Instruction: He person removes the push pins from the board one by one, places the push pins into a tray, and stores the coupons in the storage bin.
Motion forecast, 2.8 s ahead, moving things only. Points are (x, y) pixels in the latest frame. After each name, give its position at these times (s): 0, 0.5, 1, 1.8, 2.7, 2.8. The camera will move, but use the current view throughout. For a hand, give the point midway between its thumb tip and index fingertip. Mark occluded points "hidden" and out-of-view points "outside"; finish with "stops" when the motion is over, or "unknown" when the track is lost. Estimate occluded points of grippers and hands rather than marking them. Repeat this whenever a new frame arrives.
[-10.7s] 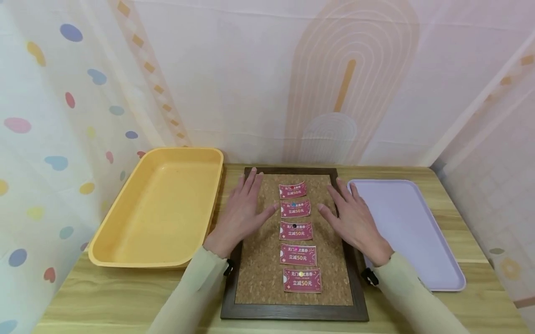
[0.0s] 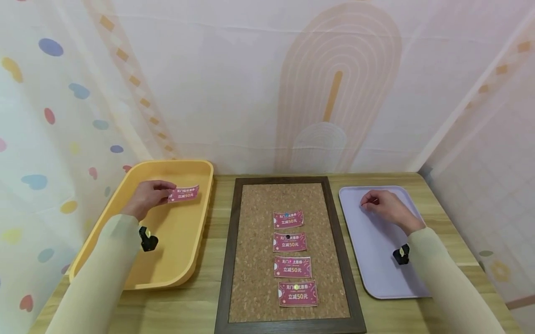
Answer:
left hand: (164, 189) (166, 193) (163, 194) (185, 174) (236, 194) (239, 196)
right hand: (349, 205) (346, 206) (346, 207) (341, 197) (311, 197) (308, 198)

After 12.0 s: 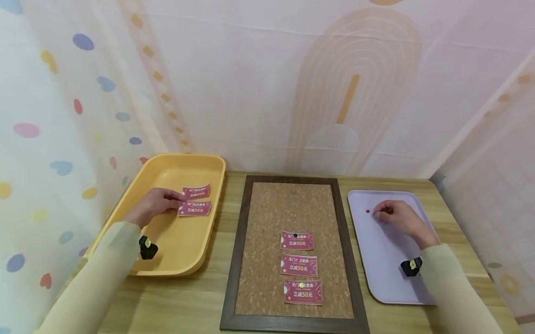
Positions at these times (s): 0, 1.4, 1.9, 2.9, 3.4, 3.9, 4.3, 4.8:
left hand: (174, 202) (173, 187) (186, 185) (240, 207) (260, 222) (267, 228) (269, 230) (272, 228)
right hand: (362, 214) (358, 209) (349, 206) (318, 212) (301, 220) (291, 226) (287, 230) (285, 232)

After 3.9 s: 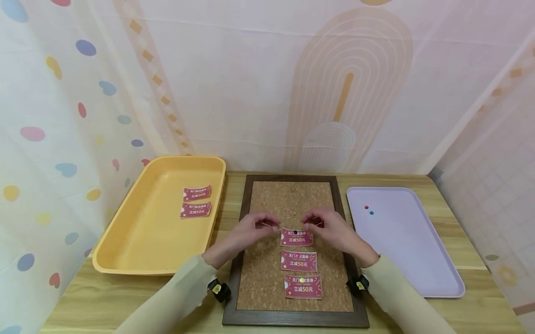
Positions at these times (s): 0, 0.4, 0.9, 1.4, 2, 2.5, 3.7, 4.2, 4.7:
right hand: (291, 223) (286, 228) stops

